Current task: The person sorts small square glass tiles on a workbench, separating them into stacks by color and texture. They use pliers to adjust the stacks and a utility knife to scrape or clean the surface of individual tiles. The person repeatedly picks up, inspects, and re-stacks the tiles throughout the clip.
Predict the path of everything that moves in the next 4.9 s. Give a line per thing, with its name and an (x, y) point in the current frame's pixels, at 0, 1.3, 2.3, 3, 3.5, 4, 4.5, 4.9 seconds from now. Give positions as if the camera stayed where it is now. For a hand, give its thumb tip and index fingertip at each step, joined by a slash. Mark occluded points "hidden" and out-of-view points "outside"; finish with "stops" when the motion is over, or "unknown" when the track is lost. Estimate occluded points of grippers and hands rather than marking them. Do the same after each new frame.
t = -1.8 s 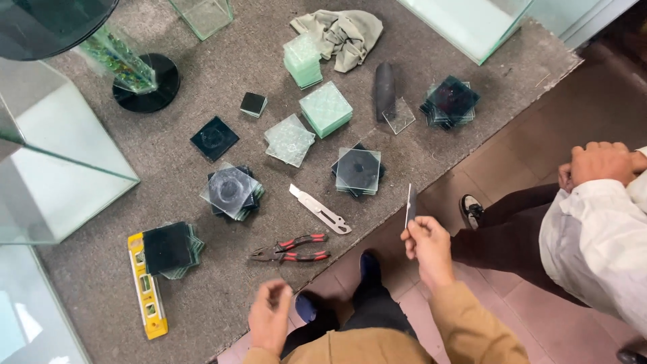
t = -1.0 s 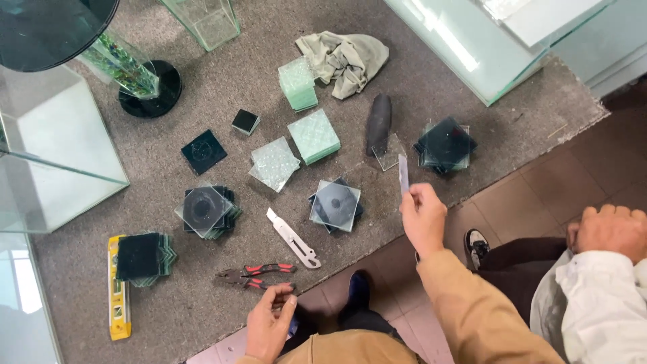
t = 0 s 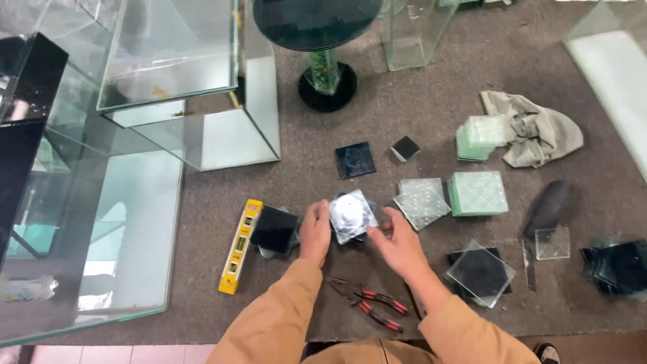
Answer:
loose utility knife blade: (529, 264) (529, 264) (529, 264) (529, 264) (525, 261) (533, 270) (476, 278) (524, 354)
left hand: (326, 200)/(323, 203) (328, 202)/(326, 212) (335, 213)/(330, 225) (335, 212)/(329, 224) (351, 242)/(311, 215) (348, 252)/(313, 222) (370, 290)/(370, 274) (382, 320)/(365, 331)
right hand: (369, 230)/(386, 211) (351, 228)/(374, 201) (351, 225)/(374, 197) (351, 228)/(378, 199) (540, 280)/(536, 276) (533, 284)/(542, 277) (469, 299)/(470, 312) outside

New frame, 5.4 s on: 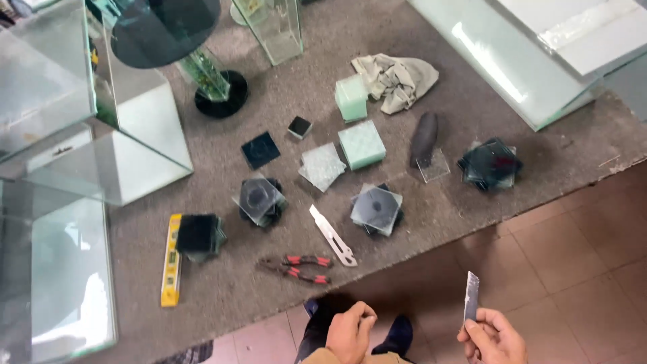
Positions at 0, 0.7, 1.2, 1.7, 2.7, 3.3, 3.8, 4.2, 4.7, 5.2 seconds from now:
loose utility knife blade: (471, 298) (446, 317) (397, 339) (472, 318) (508, 195) (503, 228) (552, 279) (546, 248) (540, 255) (536, 245)
small clear textured glass tile: (433, 166) (433, 166) (433, 166) (433, 166) (449, 175) (477, 228) (498, 238) (516, 244) (516, 243) (435, 215)
left hand: (370, 319)/(372, 323) (339, 359)/outside outside (347, 356)/(344, 356) (441, 172)/(437, 181) (462, 226)/(461, 236) (480, 238)/(482, 246) (497, 242)/(497, 252) (495, 243)/(498, 252) (424, 223)/(426, 220)
right hand: (468, 322)/(466, 318) (451, 338)/(450, 336) (401, 359)/(405, 354) (467, 337)/(467, 338) (516, 224)/(515, 222) (519, 250)/(520, 265) (559, 310)/(552, 314) (545, 274)/(545, 282) (543, 278)/(543, 288) (549, 267)/(548, 271)

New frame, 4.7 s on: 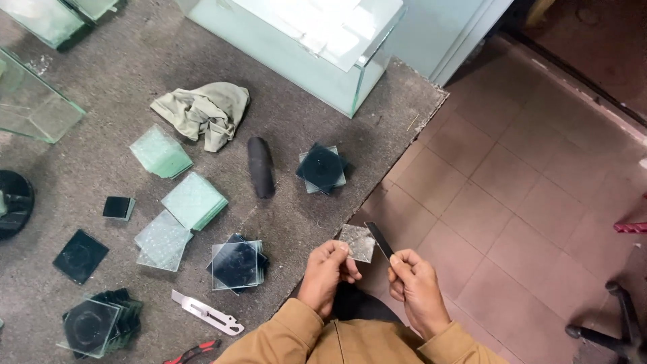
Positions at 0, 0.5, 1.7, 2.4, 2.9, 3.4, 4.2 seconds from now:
loose utility knife blade: (380, 242) (380, 227) (91, 307) (91, 312) (90, 329) (98, 325) (86, 306)
small clear textured glass tile: (357, 243) (299, 233) (267, 241) stops
left hand: (345, 247)/(349, 255) (292, 243)/(293, 238) (132, 346)/(53, 356) (118, 337)/(52, 349) (125, 335)/(51, 349) (129, 336)/(55, 348) (121, 339)/(48, 351)
right hand: (391, 257)/(394, 267) (396, 240)/(396, 244) (106, 308)/(113, 308) (104, 321)/(109, 320) (100, 327)/(104, 323) (104, 324)/(110, 323) (93, 302)/(101, 300)

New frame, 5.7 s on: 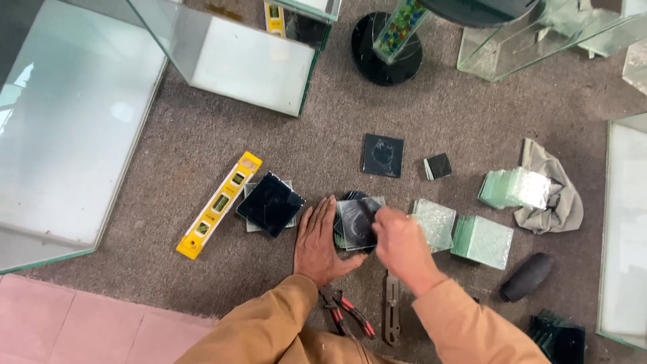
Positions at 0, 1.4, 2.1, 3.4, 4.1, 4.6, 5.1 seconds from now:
loose utility knife blade: (369, 209) (369, 228) (365, 218) hidden (398, 246) (382, 216) (376, 218)
left hand: (365, 256)/(335, 200) (356, 253)/(335, 200) (362, 254)/(335, 200) (349, 245)/(334, 200) (354, 262)/(335, 215) (342, 230)/(334, 221) (339, 230)/(331, 221)
right hand: (380, 223)/(379, 228) (376, 240)/(374, 242) (361, 234)/(360, 237) (355, 229)/(351, 235) (410, 257)/(406, 260) (394, 233)/(397, 240) (386, 237)/(385, 243)

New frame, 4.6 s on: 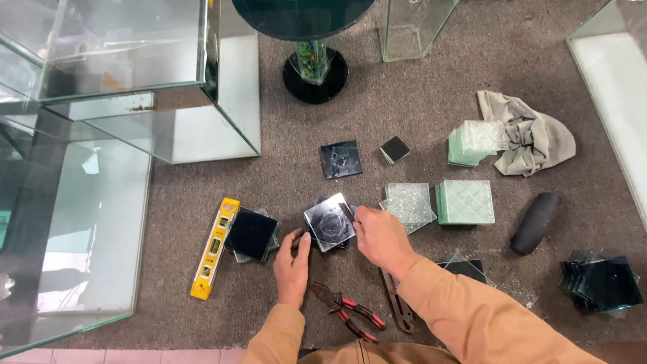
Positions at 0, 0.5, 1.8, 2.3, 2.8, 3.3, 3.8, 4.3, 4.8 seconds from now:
loose utility knife blade: (348, 212) (344, 217) (498, 247) stops
left hand: (305, 236)/(304, 231) (307, 237)/(304, 232) (305, 228)/(309, 238) (307, 225)/(308, 233) (306, 228)/(307, 235) (304, 227)/(305, 239) (300, 230)/(298, 234) (332, 285)/(315, 260) (279, 249)/(222, 219)
right hand: (359, 223)/(364, 229) (353, 230)/(355, 236) (507, 268)/(517, 263) (342, 224)/(360, 206) (328, 240)/(357, 203) (324, 240)/(355, 205) (395, 218)/(390, 215) (436, 314)/(437, 290) (426, 320)/(425, 298)

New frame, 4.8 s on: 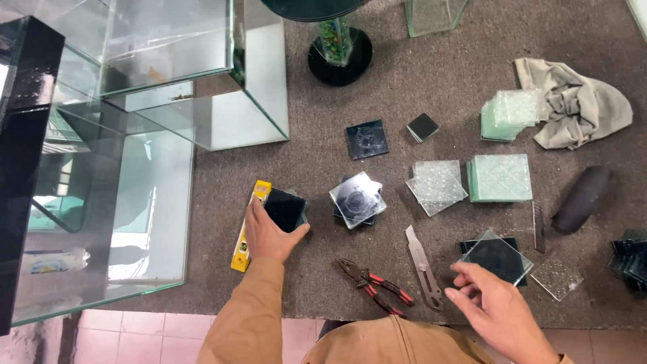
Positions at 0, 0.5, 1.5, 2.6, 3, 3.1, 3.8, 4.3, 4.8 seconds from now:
twisted stack of glass tiles with black top: (284, 210) (287, 209) (329, 194) (361, 200) stops
left hand: (307, 226)/(255, 199) (303, 230)/(266, 194) (338, 221)/(318, 179) (353, 223)/(365, 168) (355, 223)/(357, 166) (357, 223)/(357, 166) (358, 224)/(359, 167) (369, 232)/(353, 154) (357, 239)/(306, 197)
right hand: (452, 294)/(451, 273) (379, 297)/(381, 275) (384, 295)/(390, 281) (413, 303)/(414, 290) (412, 300)/(415, 289) (412, 300)/(415, 289) (411, 299)/(415, 287) (411, 298)/(415, 286) (405, 298)/(410, 287)

